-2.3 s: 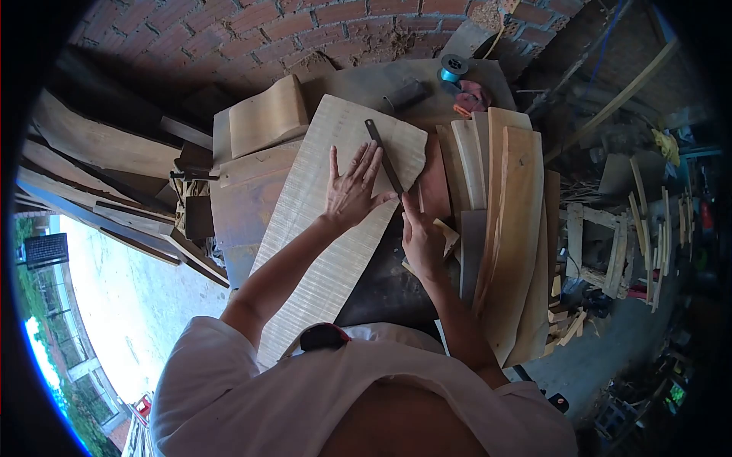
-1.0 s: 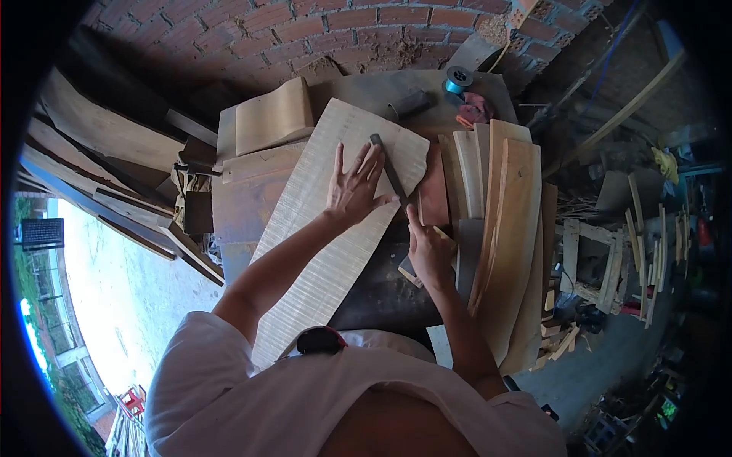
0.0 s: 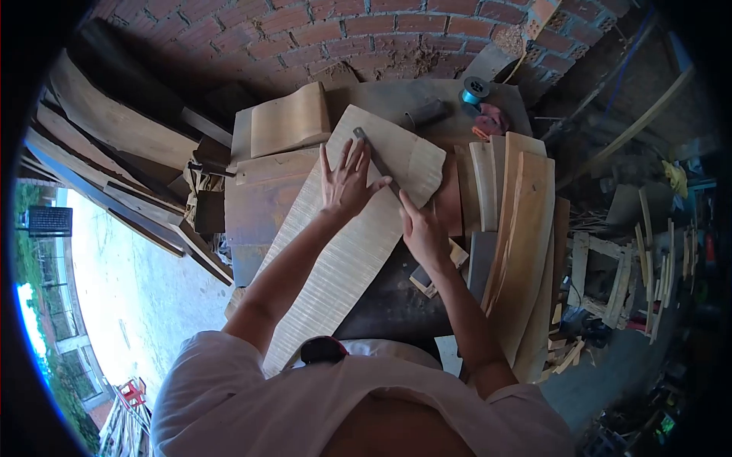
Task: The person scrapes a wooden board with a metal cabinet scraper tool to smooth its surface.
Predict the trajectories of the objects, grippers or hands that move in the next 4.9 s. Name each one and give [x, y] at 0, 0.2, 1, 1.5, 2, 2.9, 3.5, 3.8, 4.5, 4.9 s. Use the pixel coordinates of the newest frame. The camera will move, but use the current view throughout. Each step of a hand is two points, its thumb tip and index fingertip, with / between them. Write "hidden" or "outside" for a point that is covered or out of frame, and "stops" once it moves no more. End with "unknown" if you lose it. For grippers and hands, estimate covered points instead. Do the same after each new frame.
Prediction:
long flat metal scraper: [382, 170] [380, 142] [379, 151] [384, 144] [390, 147] [401, 170] [411, 152] [409, 170] [410, 176] [416, 177]
left hand: [390, 181]/[365, 145] [384, 142]/[361, 112] [386, 160]/[363, 125] [391, 150]/[369, 115] [396, 158]/[374, 121] [409, 185]/[387, 143] [419, 165]/[396, 124] [416, 191]/[398, 146] [417, 198]/[401, 150] [421, 199]/[405, 151]
right hand: [402, 219]/[404, 198] [393, 178]/[397, 160] [398, 194]/[399, 174] [399, 182]/[399, 161] [408, 189]/[409, 170] [415, 213]/[417, 194] [425, 195]/[428, 175] [424, 213]/[427, 195] [422, 218]/[425, 199] [426, 224]/[431, 205]

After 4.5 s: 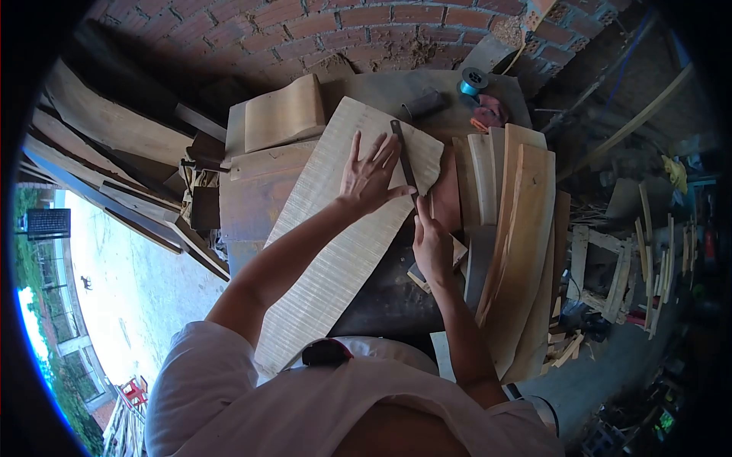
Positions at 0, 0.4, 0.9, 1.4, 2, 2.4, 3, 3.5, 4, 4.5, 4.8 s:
long flat metal scraper: [407, 169] [413, 170] [420, 174] [433, 158] [431, 164] [433, 173] [410, 182] [406, 170] [415, 155] [400, 154] [383, 180]
left hand: [414, 191]/[397, 142] [419, 193]/[402, 143] [426, 197]/[412, 148] [434, 177]/[421, 132] [435, 180]/[420, 137] [438, 184]/[424, 140] [422, 201]/[403, 153] [414, 186]/[394, 143] [422, 171]/[401, 126] [408, 175]/[383, 131] [389, 196]/[366, 155]
right hand: [420, 212]/[422, 192] [423, 218]/[428, 199] [429, 223]/[436, 201] [440, 204]/[447, 186] [435, 213]/[443, 193] [436, 217]/[442, 197] [421, 230]/[426, 207] [419, 218]/[424, 196] [423, 199]/[428, 176] [420, 198]/[419, 173] [409, 224]/[406, 198]

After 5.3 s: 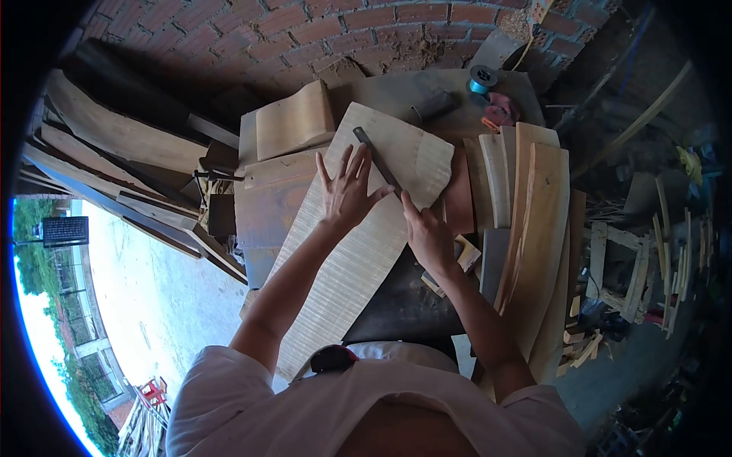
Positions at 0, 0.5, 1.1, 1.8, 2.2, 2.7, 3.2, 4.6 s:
long flat metal scraper: [383, 169] [391, 156] [395, 134] [412, 146] [419, 145] [429, 148] [434, 149] [406, 272]
left hand: [394, 191]/[366, 151] [399, 176]/[373, 137] [408, 152]/[381, 115] [421, 165]/[399, 124] [427, 165]/[407, 125] [435, 164]/[416, 123] [423, 162]/[402, 122] [264, 341]/[237, 341]
right hand: [407, 217]/[405, 192] [412, 203]/[412, 182] [412, 180]/[415, 158] [425, 194]/[429, 170] [431, 198]/[434, 173] [439, 196]/[443, 171] [445, 188]/[448, 168] [399, 303]/[405, 298]

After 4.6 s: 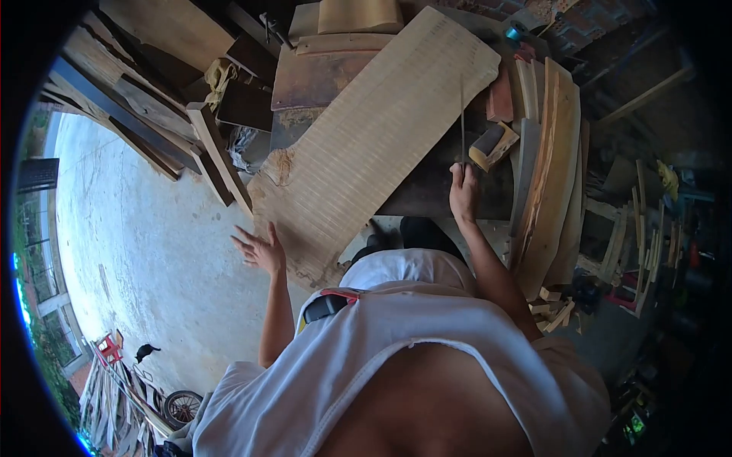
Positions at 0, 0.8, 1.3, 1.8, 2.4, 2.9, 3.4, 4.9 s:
long flat metal scraper: [463, 135] [430, 116] [464, 96] [457, 87] [418, 107] [376, 150] [350, 165] [377, 113]
pale striped wooden board: [372, 142] [366, 140] [377, 118] [377, 112] stops
left hand: [273, 223]/[237, 223] [256, 231]/[262, 237] [260, 182]/[266, 203] [254, 168]/[256, 177] [271, 168]/[245, 168] [324, 191]/[311, 163] [339, 187]/[325, 156] [376, 122]/[354, 94]
right hand: [454, 164]/[454, 166] [422, 135]/[413, 139] [453, 104]/[444, 107] [451, 100]/[441, 104] [436, 143]/[440, 135] [396, 180]/[395, 166] [382, 199]/[372, 181] [410, 154]/[399, 130]

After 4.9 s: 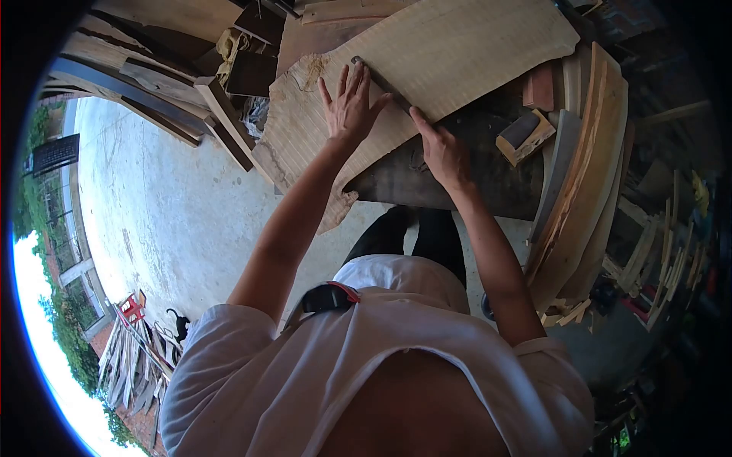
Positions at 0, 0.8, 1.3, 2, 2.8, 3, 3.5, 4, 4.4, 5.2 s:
long flat metal scraper: [390, 91] [395, 120] [398, 119] [415, 71] [434, 80] [446, 48] [462, 44] [466, 64] [426, 81] [416, 61]
left hand: [388, 102]/[363, 69] [396, 134]/[373, 97] [398, 134]/[377, 96] [416, 77]/[392, 43] [430, 96]/[412, 58] [449, 57]/[428, 22] [463, 55]/[447, 19] [456, 76]/[442, 36] [420, 89]/[399, 54] [411, 67]/[383, 34]
right hand: [426, 140]/[414, 112] [433, 167]/[419, 141] [435, 164]/[424, 140] [446, 114]/[439, 89] [460, 134]/[456, 104] [470, 98]/[469, 70] [475, 96]/[480, 70] [491, 116]/[492, 91] [457, 137]/[451, 108] [448, 111]/[440, 85]

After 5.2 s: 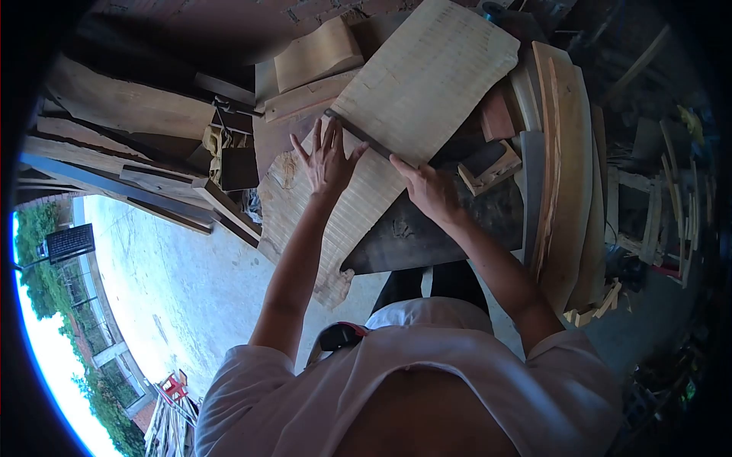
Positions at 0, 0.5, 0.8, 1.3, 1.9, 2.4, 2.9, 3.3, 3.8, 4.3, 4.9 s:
long flat metal scraper: [368, 141] [361, 146] [367, 147] [373, 122] [383, 104] [401, 94] [411, 77] [418, 77] [428, 71] [432, 58] [443, 49]
left hand: [366, 147]/[334, 122] [359, 152]/[328, 130] [366, 153]/[335, 130] [375, 126]/[344, 102] [386, 110]/[354, 88] [404, 103]/[376, 75] [416, 91]/[387, 63] [417, 87]/[391, 60] [429, 79]/[402, 53] [432, 63]/[406, 37] [443, 58]/[418, 30]
right hand: [410, 178]/[395, 157] [400, 179]/[385, 157] [411, 183]/[393, 161] [417, 161]/[402, 138] [424, 145]/[411, 123] [439, 136]/[428, 111] [456, 125]/[442, 101] [465, 122]/[447, 96] [464, 120]/[454, 92] [472, 106]/[457, 79] [487, 99]/[471, 76]

